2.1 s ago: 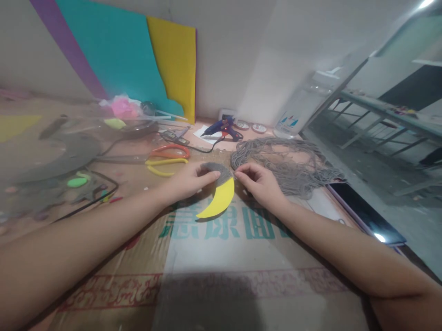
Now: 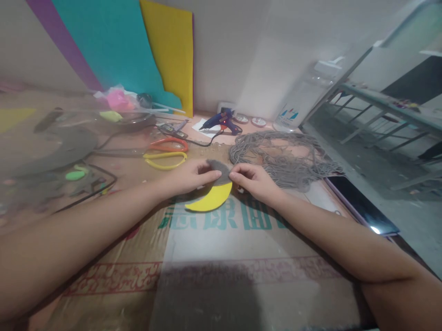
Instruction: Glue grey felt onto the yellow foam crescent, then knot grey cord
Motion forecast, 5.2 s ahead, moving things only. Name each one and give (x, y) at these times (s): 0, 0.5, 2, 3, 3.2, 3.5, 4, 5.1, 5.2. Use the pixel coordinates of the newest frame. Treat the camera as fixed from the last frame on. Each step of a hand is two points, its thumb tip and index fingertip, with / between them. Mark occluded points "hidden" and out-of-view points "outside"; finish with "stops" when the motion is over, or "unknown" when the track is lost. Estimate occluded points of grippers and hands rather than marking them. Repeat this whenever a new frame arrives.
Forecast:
yellow foam crescent partly covered in grey: (220, 187) (222, 180) (225, 173) (228, 175) (228, 175) (228, 177) (225, 178) (226, 173) (228, 172)
grey cord: (231, 175) (231, 170) (236, 166) stops
left hand: (222, 174)/(218, 176) (223, 182)/(226, 167) (220, 168)/(218, 153) (215, 160)/(213, 167) (216, 164)/(215, 164) (209, 147)/(213, 151) (222, 166)/(219, 168) (208, 157)/(205, 166) (210, 152)/(206, 166)
right hand: (228, 175)/(232, 182) (229, 171)/(235, 180) (234, 166)/(236, 172) (235, 164)/(236, 170) (235, 164)/(236, 170) (234, 164)/(235, 171) (230, 168)/(230, 174) (230, 168)/(235, 174) (231, 167)/(235, 173)

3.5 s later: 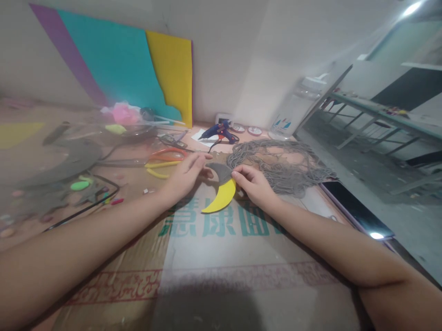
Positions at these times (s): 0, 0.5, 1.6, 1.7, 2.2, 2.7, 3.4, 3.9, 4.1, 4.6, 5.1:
yellow foam crescent partly covered in grey: (225, 184) (223, 185) (224, 180) (225, 179) (223, 183) (221, 183) (221, 181) (224, 174) (226, 169) (226, 170) (224, 159)
grey cord: (233, 170) (230, 172) (231, 173) (232, 172) (231, 175) (232, 173) (232, 171) (235, 172) (240, 169) (233, 179) (233, 175)
left hand: (207, 156)/(211, 159) (220, 174)/(217, 176) (207, 165)/(204, 174) (208, 161)/(205, 174) (222, 179)/(217, 183) (219, 172)/(212, 178) (219, 171)/(210, 178) (215, 164)/(206, 169) (219, 170)/(210, 180) (217, 165)/(209, 180) (217, 163)/(208, 172)
right hand: (231, 172)/(232, 178) (227, 176)/(228, 181) (228, 176)/(232, 181) (228, 175)/(232, 180) (227, 177)/(231, 184) (233, 169)/(232, 183) (231, 172)/(229, 177) (229, 177)/(237, 184) (236, 173)/(239, 176) (232, 182)/(232, 182) (236, 180)/(234, 177)

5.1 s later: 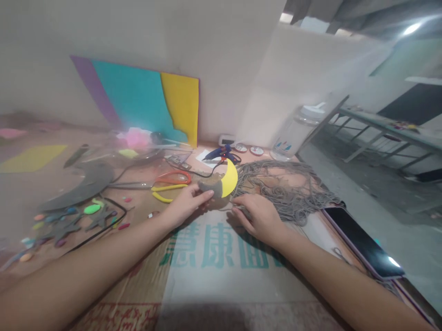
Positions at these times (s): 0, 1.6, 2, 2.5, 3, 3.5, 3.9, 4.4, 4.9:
yellow foam crescent partly covered in grey: (224, 187) (225, 189) (217, 182) stops
blue hot glue gun: (222, 152) hidden (241, 133) (255, 197) (250, 205) (247, 205) stops
grey cord: (233, 204) (277, 184) stops
left hand: (218, 192)/(209, 198) (216, 194)/(211, 197) (209, 185)/(202, 192) (208, 184)/(200, 191) (204, 186)/(199, 193) (204, 186)/(201, 192) stops

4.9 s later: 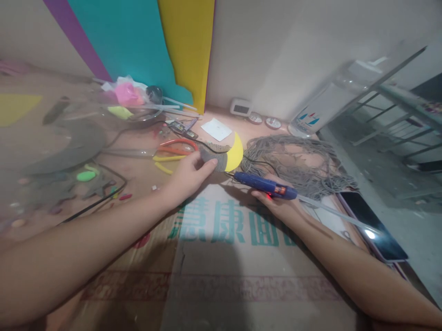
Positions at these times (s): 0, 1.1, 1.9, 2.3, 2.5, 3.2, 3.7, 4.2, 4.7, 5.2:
blue hot glue gun: (267, 186) (268, 183) (270, 181) (271, 180) (271, 179) (273, 178) (273, 178) (273, 178) (280, 175) (278, 182)
left hand: (216, 161)/(215, 166) (218, 162)/(215, 167) (219, 163)/(215, 167) (220, 164)/(214, 170) (219, 164)/(211, 172) (221, 166)/(213, 173) (220, 167)/(215, 172) (221, 168)/(213, 175) (222, 164)/(213, 172) (224, 160)/(210, 168)
right hand: (249, 190)/(257, 193) (251, 186)/(263, 191) (252, 184)/(262, 188) (253, 183)/(262, 188) (255, 183)/(265, 190) (256, 181)/(262, 186) (258, 180)/(263, 186) (256, 181)/(261, 185) (262, 179)/(261, 178) (259, 186)/(261, 187)

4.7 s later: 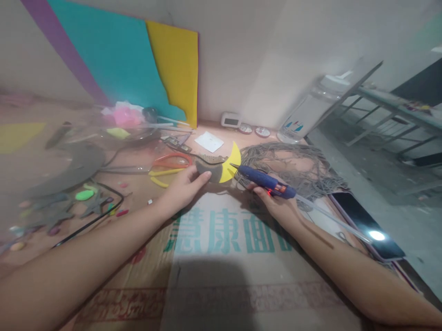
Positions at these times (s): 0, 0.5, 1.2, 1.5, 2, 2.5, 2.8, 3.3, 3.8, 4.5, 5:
yellow foam crescent partly covered in grey: (225, 171) (223, 168) (230, 185) (230, 182) (223, 172) (220, 164) (225, 178) (226, 180) (225, 179) (222, 169) (215, 157)
blue hot glue gun: (267, 181) (265, 188) (280, 133) (234, 121) (222, 136) (211, 148) (211, 148) (220, 148) (223, 131) stops
grey cord: (287, 168) (287, 168) (287, 168) (287, 168) (287, 168) (287, 168) (287, 168) (287, 168) (287, 168) (251, 157) (215, 224)
left hand: (213, 174)/(206, 182) (214, 170)/(203, 179) (220, 182)/(211, 192) (219, 181)/(210, 188) (214, 171)/(205, 178) (210, 167)/(202, 175) (214, 175)/(209, 180) (215, 175)/(210, 181) (215, 175)/(210, 181) (212, 170)/(205, 177) (206, 162)/(201, 170)
right hand: (251, 186)/(252, 185) (249, 193)/(252, 194) (264, 146)/(260, 147) (232, 130)/(234, 128) (227, 142)/(229, 138) (235, 189)/(230, 180) (250, 150)/(241, 146) (233, 152)/(221, 144) (233, 138)/(228, 136) (250, 153)/(249, 157) (219, 248)/(218, 238)

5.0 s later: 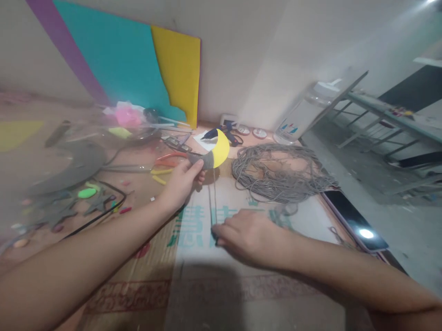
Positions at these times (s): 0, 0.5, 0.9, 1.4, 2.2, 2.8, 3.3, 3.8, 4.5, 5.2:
yellow foam crescent partly covered in grey: (216, 156) (221, 161) (226, 170) (231, 180) (235, 192) (242, 210) (230, 173) (233, 181) stops
grey cord: (215, 221) (225, 207) (218, 195) (241, 175) (241, 179) (244, 185) (250, 172) (226, 177) (221, 183) (216, 176)
left hand: (207, 160)/(202, 169) (209, 165)/(205, 173) (213, 173)/(209, 180) (219, 179)/(215, 185) (225, 189)/(218, 197) (229, 202)/(219, 208) (220, 174)/(211, 179) (222, 187)/(215, 168) (223, 188)/(216, 189) (219, 177)/(213, 172)
right hand: (221, 241)/(219, 233) (225, 187)/(221, 176) (223, 201)/(219, 203) (242, 174)/(238, 175) (241, 176)/(240, 177) (242, 181)/(243, 183) (254, 159)/(243, 163) (237, 174)/(236, 184) (227, 187)/(228, 189) (231, 183)/(230, 184)

